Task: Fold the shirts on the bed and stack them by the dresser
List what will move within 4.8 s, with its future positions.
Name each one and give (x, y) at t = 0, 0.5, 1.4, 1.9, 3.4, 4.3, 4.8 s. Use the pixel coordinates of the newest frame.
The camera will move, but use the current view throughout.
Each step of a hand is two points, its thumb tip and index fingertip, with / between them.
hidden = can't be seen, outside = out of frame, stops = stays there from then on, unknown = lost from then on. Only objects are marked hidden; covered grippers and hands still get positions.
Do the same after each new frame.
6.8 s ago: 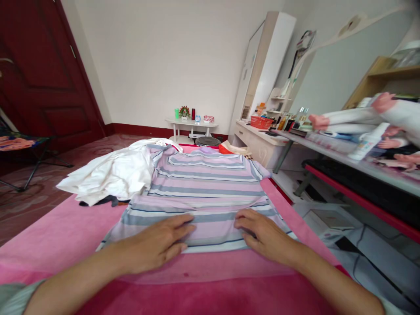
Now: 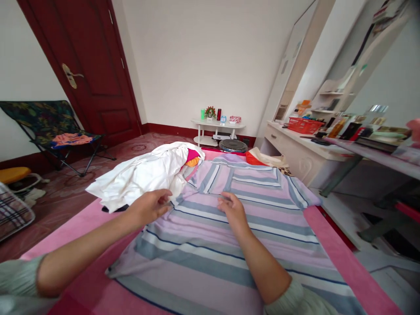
purple and grey striped shirt: (226, 223) (224, 226) (227, 226) (240, 222) (239, 212) (237, 212) (233, 205)
left hand: (173, 206)/(174, 196) (129, 268)/(130, 252) (194, 256)/(198, 252) (234, 223)/(237, 217) unknown
right hand: (219, 201)/(221, 194) (222, 191)/(223, 185) (225, 150)/(226, 149) (238, 179)/(240, 176) (231, 173)/(230, 175) (238, 167)/(236, 162) (212, 161)/(213, 157)

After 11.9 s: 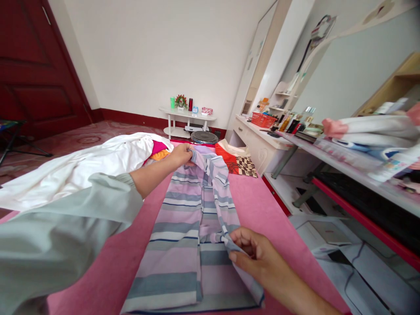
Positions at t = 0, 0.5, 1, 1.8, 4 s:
purple and grey striped shirt: (198, 219) (192, 216) (193, 210) (204, 205) (191, 202)
left hand: (195, 155)/(196, 153) (183, 153)/(187, 151) (185, 174)/(189, 166) (204, 188)/(200, 178) (179, 157)/(179, 148)
right hand: (228, 254)/(230, 252) (196, 270)/(190, 257) (201, 238)/(197, 238) (216, 159)/(213, 158) (196, 181)/(199, 172)

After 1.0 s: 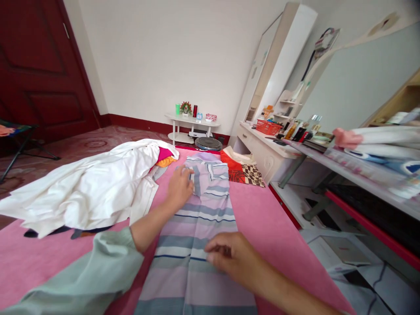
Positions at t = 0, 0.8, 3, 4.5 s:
purple and grey striped shirt: (200, 223) (210, 216) (196, 213) (200, 210)
left hand: (192, 182)/(196, 175) (211, 198)/(206, 187) (185, 165)/(185, 155) (194, 188)/(196, 186)
right hand: (210, 256)/(205, 255) (222, 167)/(219, 166) (202, 190)/(205, 180) (201, 176)/(197, 172)

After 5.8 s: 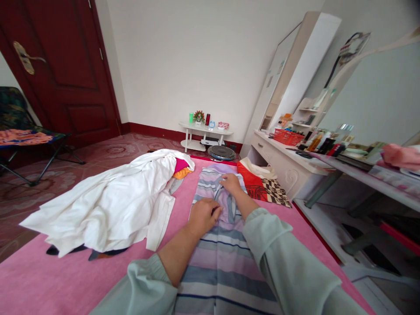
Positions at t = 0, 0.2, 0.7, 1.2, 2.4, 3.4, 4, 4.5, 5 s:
purple and grey striped shirt: (222, 232) (221, 232) (223, 234) (224, 235) (223, 264) (240, 309) (223, 225) stops
left hand: (222, 208)/(221, 212) (222, 209)/(218, 215) (223, 215)/(223, 203) (224, 217)/(217, 199) (185, 255)/(200, 245) outside (207, 193)/(209, 186) (220, 194)/(220, 183) (211, 194)/(206, 186)
right hand: (221, 181)/(221, 178) (224, 176)/(223, 176) (229, 193)/(227, 189) (223, 199)/(223, 188) (290, 312)/(265, 292) outside (246, 201)/(245, 192) (243, 198)/(242, 188) (243, 201)/(249, 193)

